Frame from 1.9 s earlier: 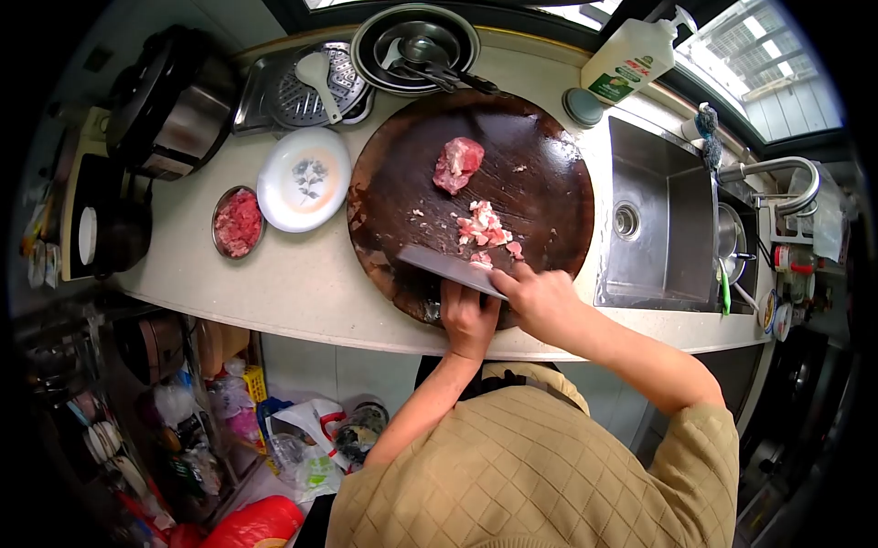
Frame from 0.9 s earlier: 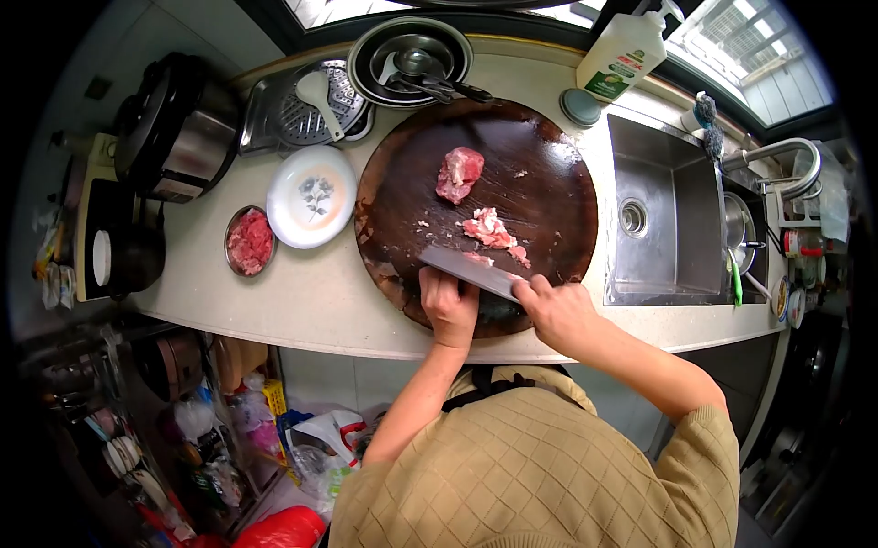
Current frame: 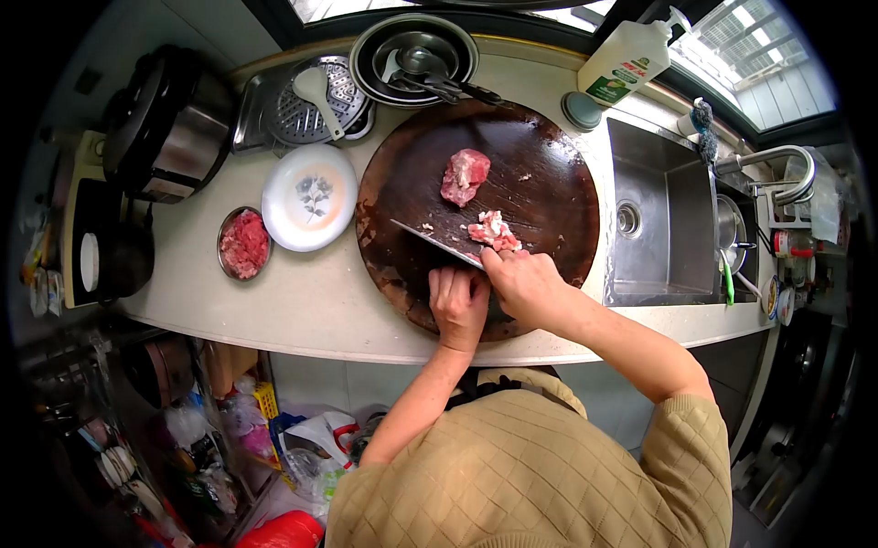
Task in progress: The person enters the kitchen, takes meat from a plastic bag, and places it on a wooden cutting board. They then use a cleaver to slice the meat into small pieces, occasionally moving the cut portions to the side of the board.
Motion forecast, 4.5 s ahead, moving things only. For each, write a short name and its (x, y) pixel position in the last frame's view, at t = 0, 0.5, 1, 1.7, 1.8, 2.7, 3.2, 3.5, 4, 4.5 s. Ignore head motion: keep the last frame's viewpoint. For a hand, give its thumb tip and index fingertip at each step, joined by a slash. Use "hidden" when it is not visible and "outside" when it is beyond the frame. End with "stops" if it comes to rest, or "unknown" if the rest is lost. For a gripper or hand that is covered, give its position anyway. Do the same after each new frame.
steel cleaver: (439, 245) (473, 277) (471, 240) (469, 228) (462, 262) (483, 280) (468, 227) (482, 282) (445, 248) (454, 277)
right hand: (509, 282)/(502, 267) (533, 316)/(528, 303) (523, 285)/(521, 268) (522, 278)/(519, 260) (531, 299)/(526, 284) (542, 317)/(535, 303) (515, 277)/(516, 261) (537, 318)/(531, 303) (504, 286)/(507, 273) (529, 306)/(518, 287)

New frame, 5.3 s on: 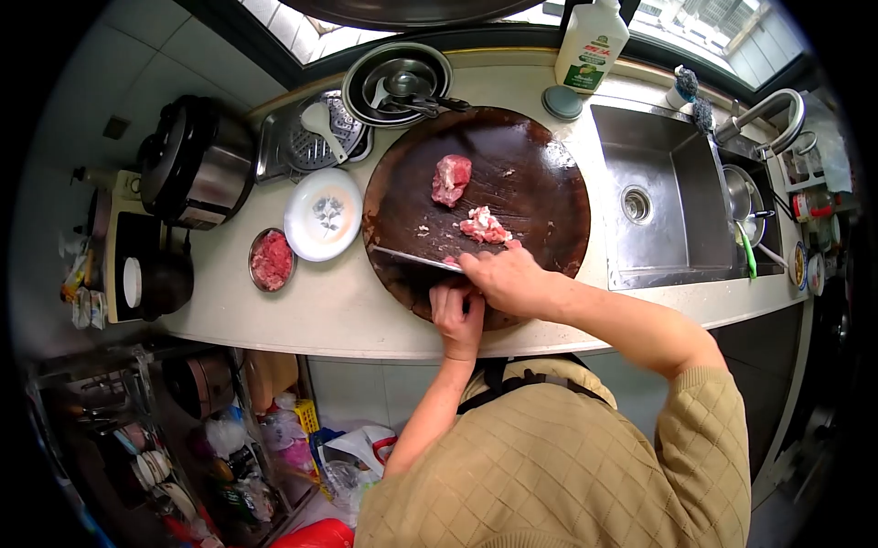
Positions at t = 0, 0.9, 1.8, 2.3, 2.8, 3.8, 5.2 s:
steel cleaver: (418, 262) (468, 257) (432, 248) (465, 223) (483, 252) (464, 270) (457, 220)
left hand: (472, 287)/(469, 287) (485, 283)/(486, 277) (484, 286)/(480, 287) (479, 294)/(479, 287) (486, 297)/(484, 293) (486, 276)/(479, 264) (553, 322)/(551, 322)
right hand: (490, 288)/(480, 270) (529, 291)/(523, 278) (489, 277)/(488, 260) (520, 269)/(524, 256) (539, 271)/(533, 255) (535, 302)/(519, 272) (507, 253)/(501, 239)

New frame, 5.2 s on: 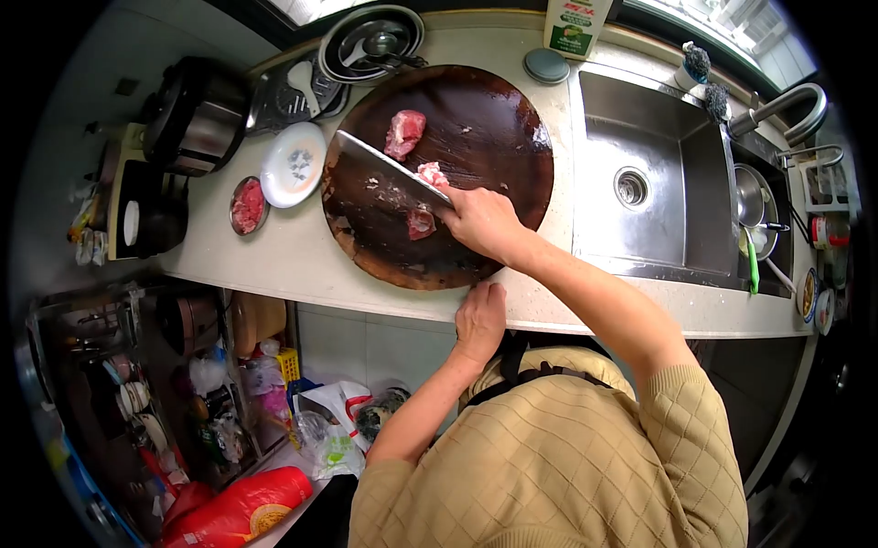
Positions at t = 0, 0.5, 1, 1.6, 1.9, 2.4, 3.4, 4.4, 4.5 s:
steel cleaver: (392, 171) (386, 204) (404, 213) (420, 230) (387, 214) (428, 233) (362, 205) (412, 191) (407, 221)
left hand: (499, 293)/(496, 293) (418, 218)/(410, 216) (421, 226)/(415, 225) (427, 229)/(420, 223) (426, 228)/(422, 223) (430, 231)/(421, 219) (431, 232)/(420, 222) (432, 238)/(427, 230) (433, 239)/(428, 229)
right hand: (440, 209)/(441, 195) (448, 239)/(439, 220) (467, 253)/(454, 229) (487, 275)/(470, 252) (458, 248)/(443, 228) (497, 266)/(478, 243) (430, 237)/(419, 218) (467, 239)/(457, 221) (473, 259)/(459, 238)

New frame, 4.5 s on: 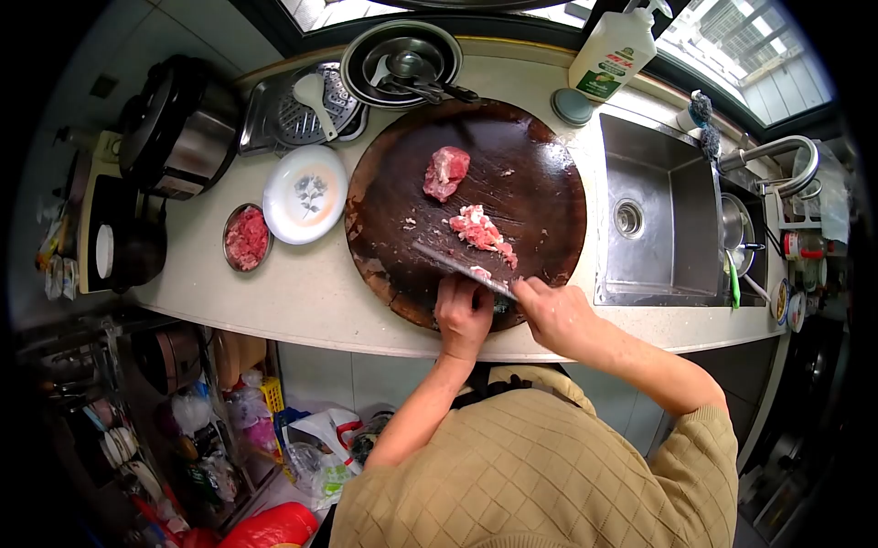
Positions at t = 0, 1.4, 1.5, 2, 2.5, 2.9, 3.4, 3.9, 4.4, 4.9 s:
steel cleaver: (465, 271) (475, 226) (477, 254) (470, 279) (448, 272) (487, 288) (449, 244) (448, 236) (461, 220) (470, 209)
left hand: (481, 286)/(479, 277) (478, 286)/(478, 283) (477, 287)/(477, 284) (481, 287)/(479, 278) (482, 281)/(479, 273) (487, 287)/(481, 277) (475, 288)/(477, 282) (483, 291)/(486, 285) (538, 334)/(549, 319) (549, 331)/(550, 327)
right hand: (533, 309)/(522, 291) (516, 274)/(519, 255) (527, 295)/(529, 278) (542, 310)/(528, 291) (525, 300)/(511, 283) (555, 322)/(542, 307) (512, 284)/(504, 267) (511, 276)/(504, 257) (532, 256)/(525, 239) (542, 259)/(540, 248)

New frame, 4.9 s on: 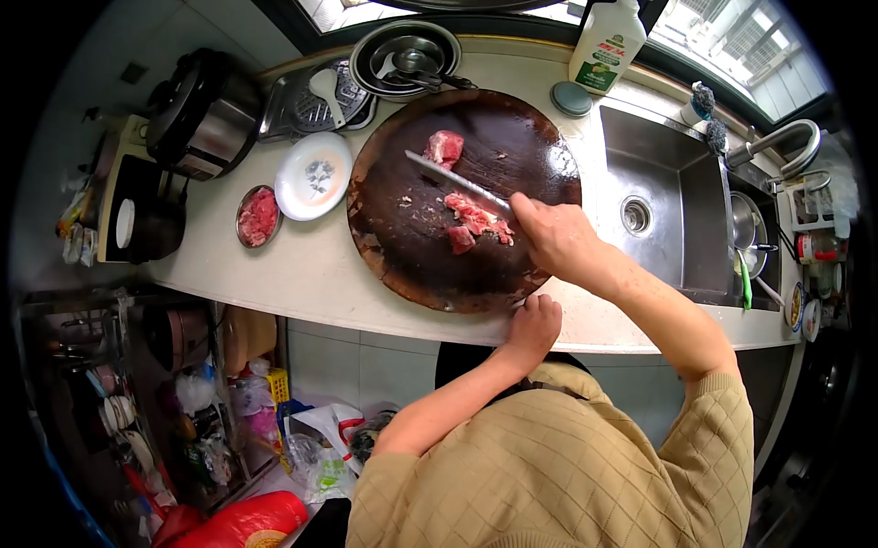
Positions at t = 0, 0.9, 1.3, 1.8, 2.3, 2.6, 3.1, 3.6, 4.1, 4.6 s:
steel cleaver: (457, 181) (482, 218) (450, 219) (448, 242) (409, 193) (435, 236) (443, 207) (418, 215) (436, 228) (447, 235)
left hand: (545, 318)/(546, 314) (460, 239)/(452, 236) (433, 243)/(433, 236) (450, 239)/(444, 229) (446, 242)/(443, 237) (451, 241)/(442, 228) (450, 243)/(448, 236) (451, 246)/(449, 242) stops
right hand: (528, 232)/(526, 220) (536, 242)/(536, 231) (515, 256)/(513, 244) (518, 281)/(505, 260) (463, 229)/(464, 216) (496, 273)/(489, 256) (484, 245)/(487, 232) (474, 246)/(473, 235) (481, 262)/(478, 250) (492, 270)/(492, 258)

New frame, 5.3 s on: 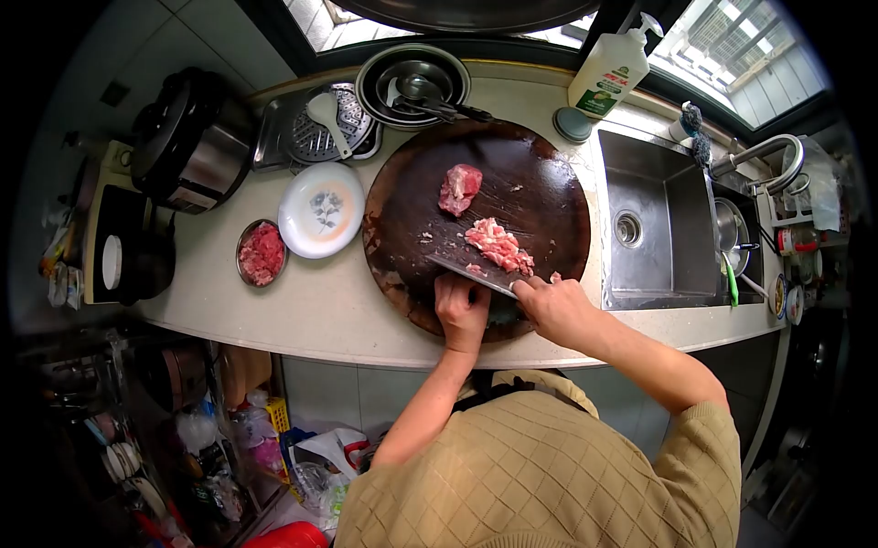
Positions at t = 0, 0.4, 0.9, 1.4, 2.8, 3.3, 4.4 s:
steel cleaver: (472, 277) (470, 243) (476, 275) (456, 270) (460, 258) (533, 269) (466, 289)
right hand: (528, 307)/(524, 291) (517, 284)/(522, 272) (530, 313)/(530, 304) (521, 310)/(514, 296) (512, 302)/(512, 287) (584, 279)/(585, 268) (537, 306)/(525, 291)

